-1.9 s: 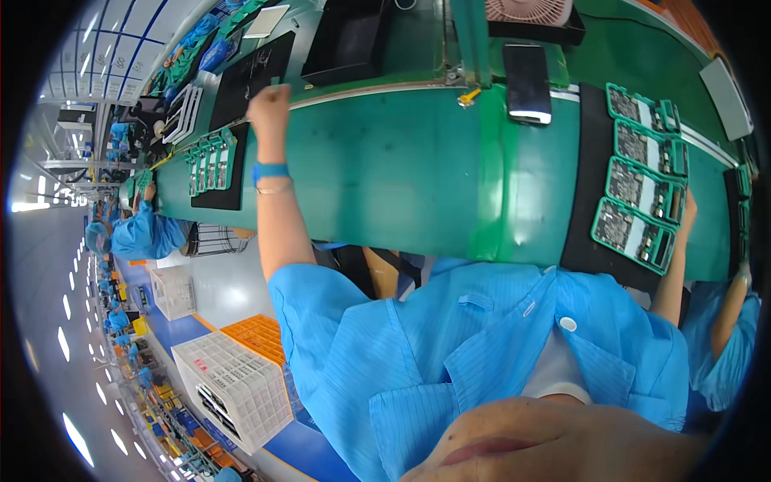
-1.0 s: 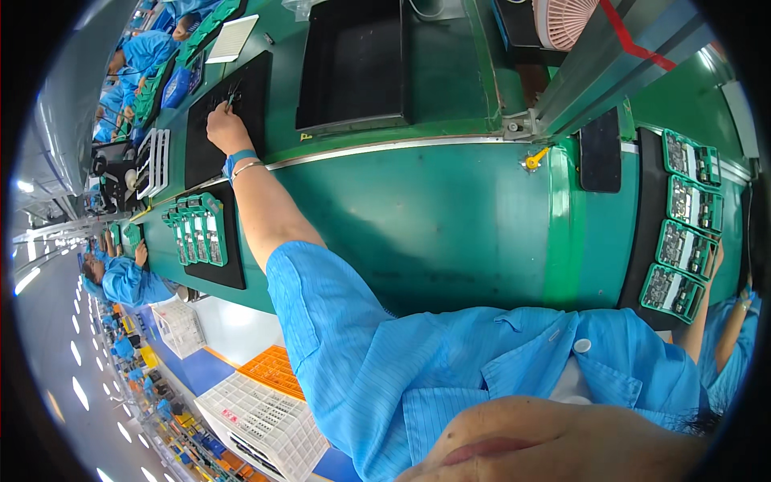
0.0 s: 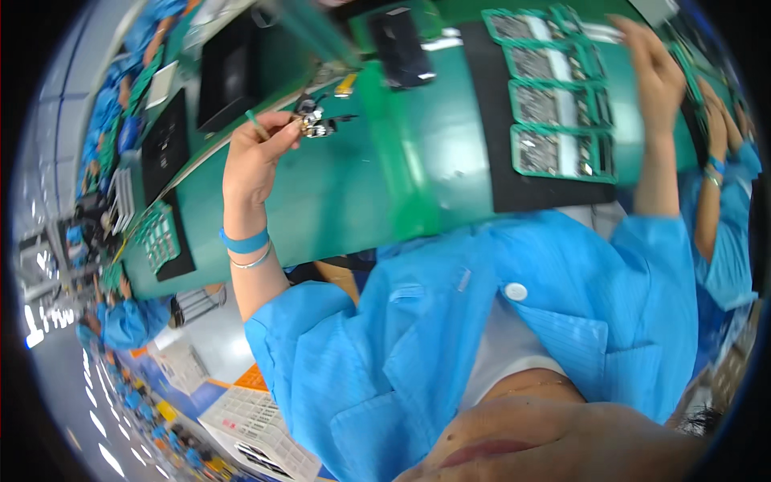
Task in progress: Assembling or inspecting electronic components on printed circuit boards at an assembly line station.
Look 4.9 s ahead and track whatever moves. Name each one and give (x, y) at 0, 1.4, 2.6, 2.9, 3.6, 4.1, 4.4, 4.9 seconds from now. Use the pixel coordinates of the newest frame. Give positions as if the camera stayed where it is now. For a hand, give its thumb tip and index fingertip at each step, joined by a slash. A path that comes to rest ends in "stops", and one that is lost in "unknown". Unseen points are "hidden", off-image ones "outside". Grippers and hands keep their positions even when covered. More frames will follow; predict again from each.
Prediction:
metal tweezers: hidden (494, 1) (519, 28) (516, 31) (519, 60) (532, 64) (530, 69) (519, 101)
thin green stick tool: (258, 125) (440, 88) (445, 86) (445, 87) (453, 90) (455, 90) (454, 91) (473, 103)
bunch of small black flex cable parts: (317, 118) (483, 99) (482, 111) (482, 112) (489, 118) (495, 118) (497, 118) (518, 119)
left hand: (294, 125)/(297, 118) (464, 93)/(468, 98) (468, 89)/(469, 99) (469, 89)/(470, 98) (481, 93)/(481, 94) (484, 95)/(482, 97) (485, 98)/(484, 98) (504, 102)/(504, 100)
right hand: (630, 42)/(622, 34) (504, 9)/(505, 3) (524, 40)/(529, 31) (526, 43)/(528, 34) (529, 80)/(529, 68) (542, 79)/(544, 67) (536, 79)/(542, 71) (522, 124)/(526, 114)

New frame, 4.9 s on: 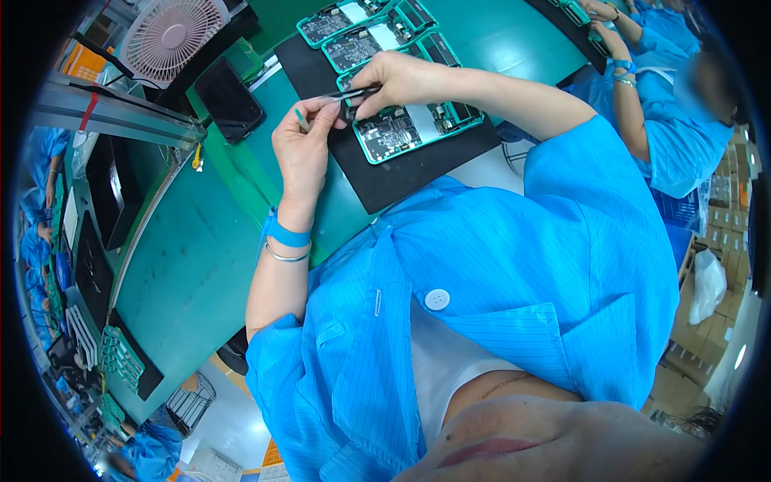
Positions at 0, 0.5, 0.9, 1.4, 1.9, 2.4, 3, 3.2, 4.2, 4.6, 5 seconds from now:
metal tweezers: (352, 94) (377, 106) (372, 111) (384, 106) (382, 111) (381, 110) (382, 110) (381, 111) (359, 67) (364, 63) (365, 65)
thin green stick tool: (302, 120) (334, 123) (334, 123) hidden hidden hidden hidden hidden hidden hidden hidden
left hand: (332, 104)/(333, 102) (359, 131)/(348, 122) (361, 133)/(348, 122) (350, 125)/(355, 111) (357, 131)/(362, 122) (351, 138)/(361, 128) (352, 139)/(362, 128) (352, 139)/(362, 129) (339, 80)/(341, 76) (334, 91)/(343, 84) (337, 91)/(343, 85)
right hand: (363, 115)/(366, 103) (391, 109)/(388, 94) (387, 109)/(382, 95) (408, 102)/(413, 90) (404, 107)/(405, 97) (399, 108)/(402, 94) (398, 110)/(400, 94) (399, 110)/(400, 94) (376, 63)/(379, 53) (381, 53)/(383, 46) (381, 59)/(384, 50)

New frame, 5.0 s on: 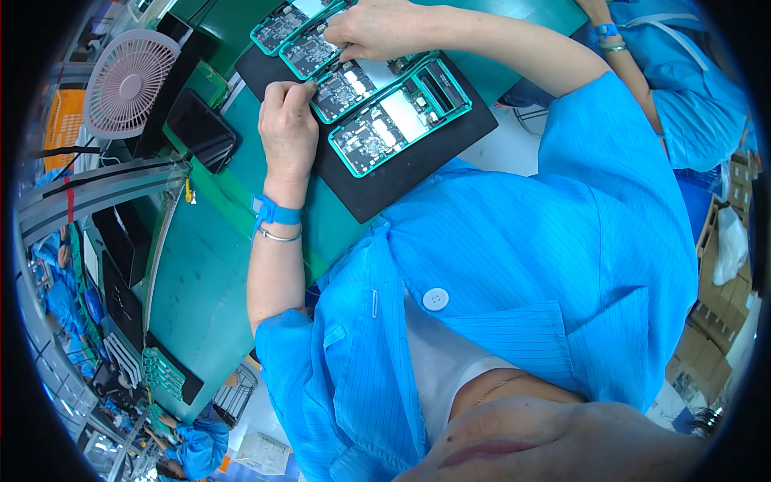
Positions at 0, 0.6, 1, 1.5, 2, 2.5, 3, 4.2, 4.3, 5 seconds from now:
metal tweezers: (331, 61) (331, 62) (331, 23) (302, 30) (303, 31) (303, 31) (305, 30) (276, 12) stops
left hand: (308, 95)/(312, 88) (309, 94)/(312, 89) (287, 70)/(288, 66) (286, 52)/(285, 49) (285, 53)/(286, 50) (285, 55)/(287, 51) (286, 56)/(288, 52) (256, 30)/(257, 26) stops
right hand: (347, 52)/(349, 40) (350, 54)/(348, 40) (336, 25)/(345, 15) (322, 13)/(328, 4) (322, 20)/(326, 8) (323, 19)/(324, 9) (322, 18)/(324, 10) outside outside (289, 1)/outside

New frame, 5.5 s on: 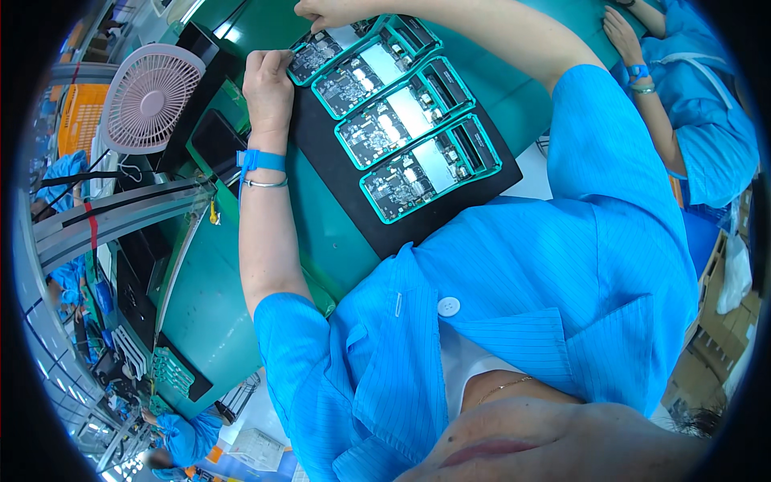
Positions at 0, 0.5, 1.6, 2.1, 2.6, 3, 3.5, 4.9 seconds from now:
black foam tray with four green circuit board housings: (388, 127) (388, 127) (388, 127) (395, 119) (427, 69) (481, 5) hidden (459, 32)
black foam tray with four green circuit board housings: (177, 370) (177, 370) (177, 370) (177, 370) (177, 370) (180, 364) (194, 368) (218, 353)
thin green stick tool: hidden hidden hidden (159, 369) (211, 378) hidden hidden (274, 384)
left hand: (285, 59)/(288, 54) (284, 59)/(287, 55) (287, 60)/(287, 58) (162, 357)/(158, 360) (220, 374)/(219, 377) (201, 375)/(209, 375) (221, 372)/(221, 374) (284, 388)/(240, 363)
right hand: (319, 27)/(320, 15) (319, 28)/(319, 17) (319, 25)/(318, 13) (443, 44)/(436, 36) (468, 16)/(458, 14) outside unknown

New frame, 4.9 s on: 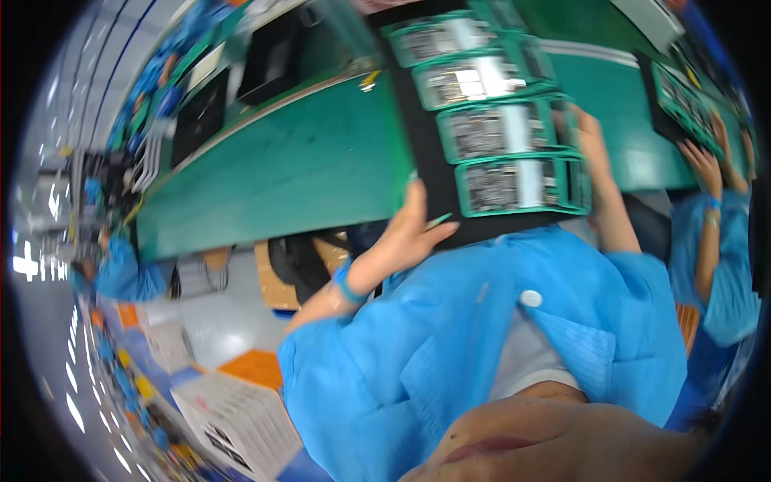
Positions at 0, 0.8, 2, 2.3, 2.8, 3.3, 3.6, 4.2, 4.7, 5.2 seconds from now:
black foam tray with four green circuit board housings: (492, 127) (566, 138) (563, 137) (561, 139) (548, 133) (512, 127) stops
thin green stick tool: (437, 222) (197, 131) (213, 119) (216, 120) (220, 119) (188, 139) (304, 125) (422, 89) (417, 89) (413, 89)
bunch of small black flex cable parts: (290, 72) (290, 72) (205, 106) (208, 107) (214, 106) (202, 109) (346, 136) (448, 115) (446, 112) (445, 108)
left hand: (449, 230)/(418, 178) (203, 129)/(197, 135) (212, 119)/(211, 117) (218, 121)/(214, 119) (219, 123)/(218, 120) (207, 131)/(207, 129) (331, 139)/(334, 132) (448, 106)/(452, 104) unknown
right hand: (551, 124)/(544, 110) (622, 129)/(621, 121) (629, 136)/(624, 132) (627, 136)/(624, 131) (614, 127)/(613, 125) (637, 100)/(633, 94) (466, 97)/(446, 83) (500, 40)/(500, 36) (498, 43)/(501, 38) (499, 47)/(497, 40)

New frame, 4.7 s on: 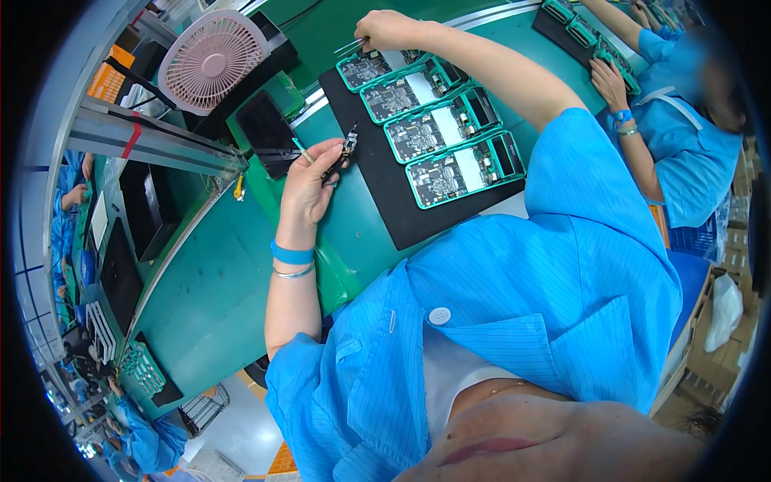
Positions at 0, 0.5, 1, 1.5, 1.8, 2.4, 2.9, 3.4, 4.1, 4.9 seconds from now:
metal tweezers: (352, 47) (353, 48) (343, 139) (369, 125) (389, 67) (379, 68) (376, 167) (406, 99) (407, 112) (436, 138)
thin green stick tool: (303, 149) (298, 151) (312, 153) (319, 153) (315, 151) (318, 152) (328, 155) (325, 154) (326, 156) (348, 159)
bunch of small black flex cable parts: (346, 151) (340, 149) (354, 156) (355, 160) (348, 163) (354, 154) (358, 169) (356, 171) (358, 174) hidden
right hand: (365, 48)/(365, 42) (367, 52)/(362, 46) (362, 146)/(347, 133) (391, 135)/(381, 124) (398, 75)/(394, 64) (385, 81)/(386, 70) (393, 144)/(374, 145) (420, 103)/(420, 94) (419, 104)/(410, 100) (438, 148)/(434, 137)

